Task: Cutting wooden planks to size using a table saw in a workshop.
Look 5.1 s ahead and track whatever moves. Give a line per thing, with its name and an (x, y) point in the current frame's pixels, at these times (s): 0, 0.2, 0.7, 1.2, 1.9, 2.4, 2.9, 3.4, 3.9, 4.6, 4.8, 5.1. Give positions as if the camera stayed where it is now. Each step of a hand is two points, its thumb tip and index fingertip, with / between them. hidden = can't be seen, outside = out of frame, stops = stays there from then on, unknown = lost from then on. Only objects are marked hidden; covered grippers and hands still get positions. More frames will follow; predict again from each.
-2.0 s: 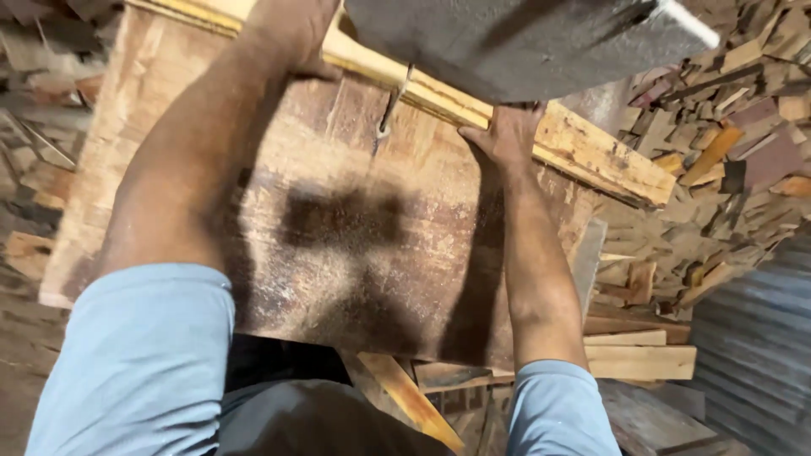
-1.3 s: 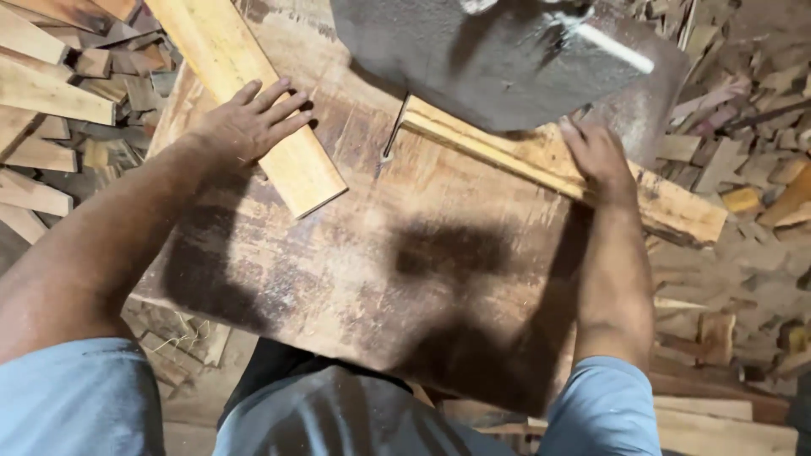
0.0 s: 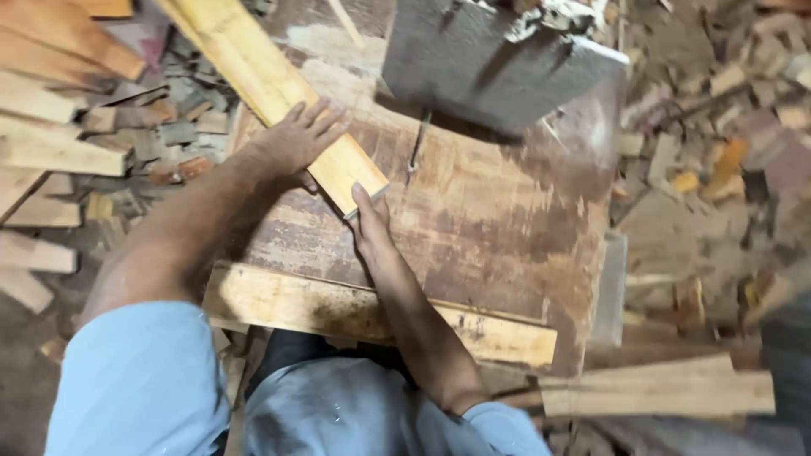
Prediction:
yellow plank with dark bark edge: (247, 57) (258, 86) (342, 191) (340, 202) (312, 197) (332, 194) (353, 209) (378, 213) (383, 216) (445, 235) stops
pale plank with dark speckles: (378, 315) (378, 315) (378, 315) (378, 315) (378, 315) (378, 315) (378, 315) (378, 315) (378, 315) (378, 315) (389, 320) (431, 263)
left hand: (309, 190)/(344, 117) (349, 231)/(382, 162) (454, 285)/(446, 224) (282, 221)/(268, 152) (254, 228)/(263, 149) (262, 227)/(273, 146) (256, 226)/(268, 149) (326, 244)/(338, 173) (325, 245)/(349, 174) (394, 361)/(416, 285) (406, 357)/(418, 300) (421, 307)/(432, 247)
right hand: (357, 186)/(361, 171) (392, 230)/(397, 209) (584, 261)/(578, 254) (581, 252)/(577, 247) (573, 255)/(578, 259) (574, 255)/(575, 242) (571, 258)/(573, 247) (572, 257)/(577, 249) (572, 258)/(581, 255) (570, 348)/(586, 340) (545, 366)/(560, 357) (596, 322)/(611, 312)

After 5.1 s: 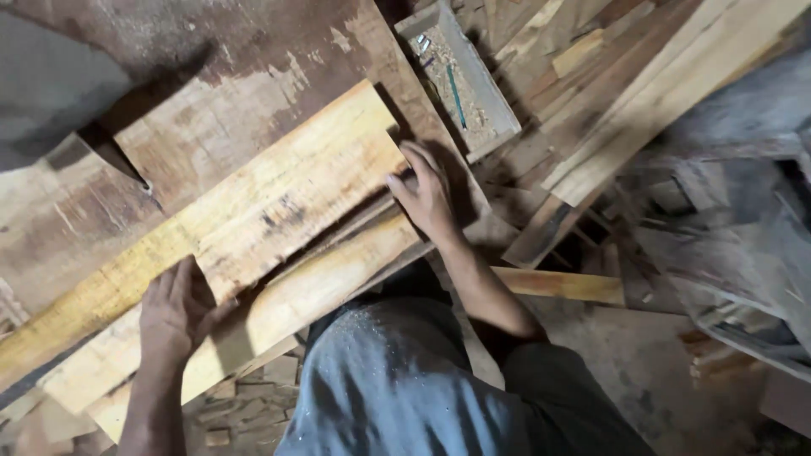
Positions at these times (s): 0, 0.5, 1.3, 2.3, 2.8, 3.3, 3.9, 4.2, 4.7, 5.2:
yellow plank with dark bark edge: (146, 260) (146, 260) (146, 260) (22, 362) (11, 351) (57, 323) (58, 325) (5, 363) outside (27, 337)
pale plank with dark speckles: (234, 253) (237, 209) (235, 212) (231, 199) (225, 211) (218, 217) (217, 208) (201, 219) (176, 234) (214, 206)
left hand: (234, 311)/(188, 258) (223, 258)/(189, 201) (224, 262)/(187, 202) (219, 257)/(164, 206) (128, 319)/(66, 275) (131, 319)/(72, 269) (129, 318)/(66, 273) (122, 327)/(57, 284) (65, 366)/outside (90, 348)/(27, 301)
right hand: (392, 179)/(408, 149) (380, 134)/(390, 103) (385, 133)/(388, 109) (361, 101)/(373, 86) (375, 97)/(392, 97) (364, 107)/(372, 98) (288, 174)/(276, 126) (153, 320)/(77, 286) (150, 305)/(80, 271) (181, 285)/(117, 242)

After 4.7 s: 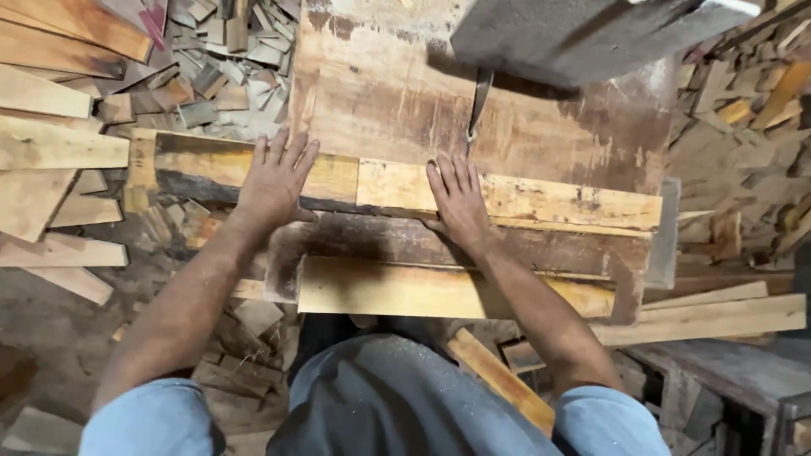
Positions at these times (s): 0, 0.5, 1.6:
yellow plank with dark bark edge: (348, 184) (388, 186) (473, 184)
pale plank with dark speckles: (509, 198) (539, 200) (605, 189)
left hand: (323, 216)/(317, 138) (349, 217)/(351, 144) (433, 204)/(442, 138)
right hand: (424, 223)/(432, 165) (450, 226)/(463, 167) (524, 211)/(541, 154)

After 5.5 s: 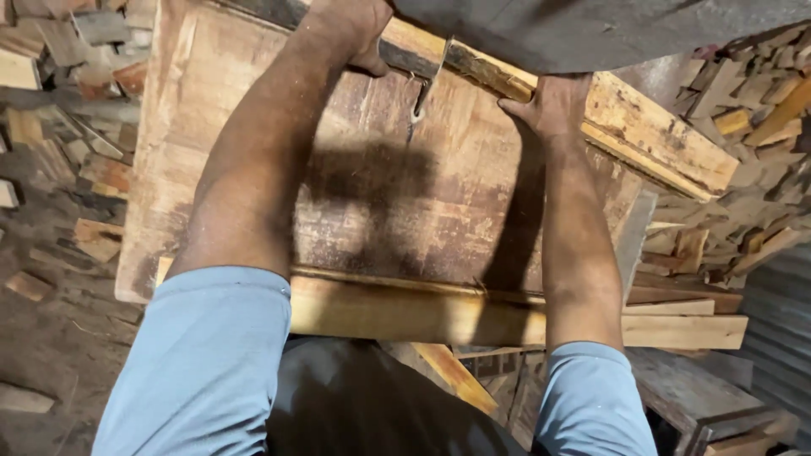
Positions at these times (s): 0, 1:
yellow plank with dark bark edge: (408, 44) (254, 161)
pale plank with dark speckles: (602, 108) (566, 172)
left hand: (382, 75)/(376, 19) (336, 215)/(339, 126)
right hand: (495, 109)/(543, 40) (587, 149)/(585, 163)

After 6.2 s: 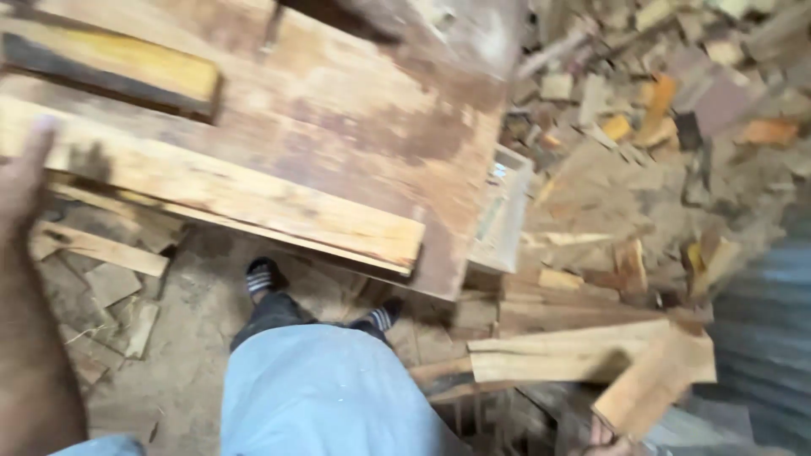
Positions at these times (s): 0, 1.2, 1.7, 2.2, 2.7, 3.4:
yellow plank with dark bark edge: (95, 61) (83, 79) (87, 72) (85, 69) (52, 70) (80, 71)
short pinkish wooden board: (653, 377) (126, 68) (133, 70) (130, 66) (103, 63) (136, 56)
left hand: (51, 125)/outside (117, 99)/(112, 35) (122, 104)/(126, 36) (121, 103)/(124, 33) (111, 102)/(107, 29) (30, 84)/(20, 6)
right hand: (627, 406)/(628, 398) (232, 120)/(228, 122) (187, 115)/(223, 106) (176, 114)/(211, 96) (89, 112)/(91, 22) (130, 104)/(127, 26)

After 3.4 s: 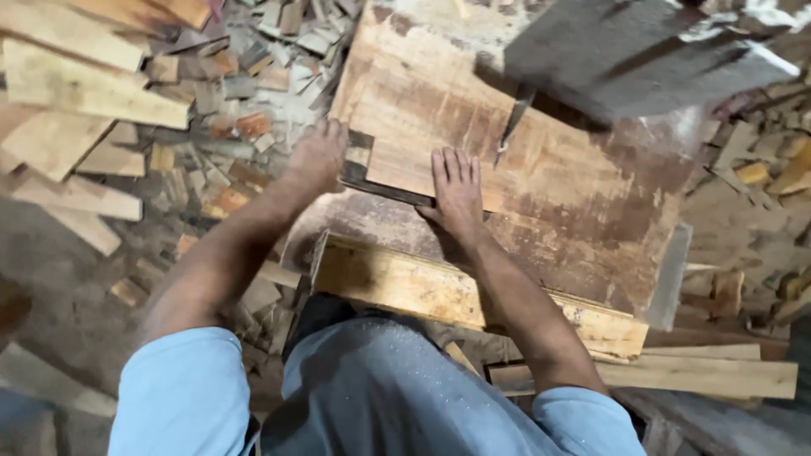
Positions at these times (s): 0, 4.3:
yellow plank with dark bark edge: (378, 180) (503, 140)
short pinkish wooden board: (437, 175) (574, 144)
right hand: (420, 211)/(440, 153) (549, 177)/(586, 122)

